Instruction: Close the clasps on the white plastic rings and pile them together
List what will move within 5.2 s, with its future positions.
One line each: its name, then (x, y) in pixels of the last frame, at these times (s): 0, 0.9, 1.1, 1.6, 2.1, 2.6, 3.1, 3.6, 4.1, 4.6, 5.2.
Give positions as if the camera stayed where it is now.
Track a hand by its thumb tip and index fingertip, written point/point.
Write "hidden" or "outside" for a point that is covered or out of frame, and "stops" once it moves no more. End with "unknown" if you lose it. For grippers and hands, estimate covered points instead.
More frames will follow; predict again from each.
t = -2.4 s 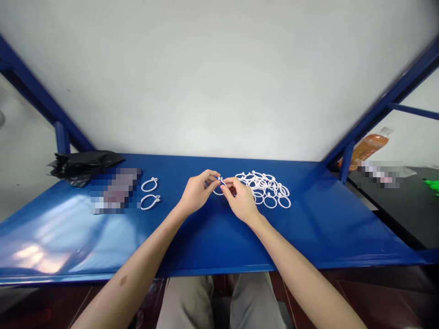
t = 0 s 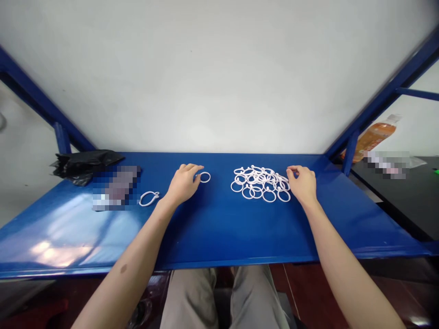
white plastic clasp ring: (204, 177) (220, 178) (219, 180) (221, 180) (224, 182) (281, 191) hidden hidden hidden hidden hidden
white plastic clasp ring: (148, 198) (148, 198) (148, 198) (148, 198) (148, 198) (160, 199) (170, 200) (203, 197) (220, 192) (221, 196) hidden
left hand: (200, 175)/(205, 169) (219, 177)/(221, 178) (219, 178)/(222, 183) (219, 181)/(220, 186) (222, 183)/(222, 185) (168, 189)/(170, 181) (176, 201)/(175, 192) (207, 187)/(204, 191) (216, 189)/(216, 190) (218, 192)/(220, 194) (222, 199)/(225, 196)
right hand: (289, 169)/(287, 169) (226, 179)/(225, 178) (225, 181)/(222, 181) (227, 183)/(221, 184) (228, 182)/(221, 181) (276, 188)/(272, 188) (273, 185)/(269, 182) (220, 205)/(221, 194) (226, 196)/(220, 190) (226, 196)/(220, 195) (258, 182)/(255, 182)

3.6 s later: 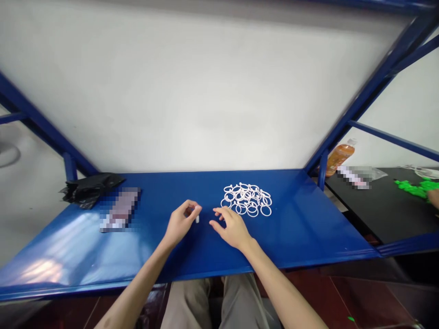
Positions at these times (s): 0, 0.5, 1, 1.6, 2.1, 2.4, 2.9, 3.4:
white plastic clasp ring: (196, 217) (210, 212) (211, 215) hidden hidden hidden hidden hidden
left hand: (200, 207)/(197, 210) (207, 208)/(208, 209) (210, 210)/(211, 211) (213, 216)/(216, 213) stops
right hand: (211, 222)/(212, 212) (216, 214)/(211, 209) (216, 214)/(211, 213) (244, 200)/(242, 199) (243, 198)/(247, 190) (232, 196)/(240, 184) (232, 198)/(242, 182) (227, 200)/(236, 185)

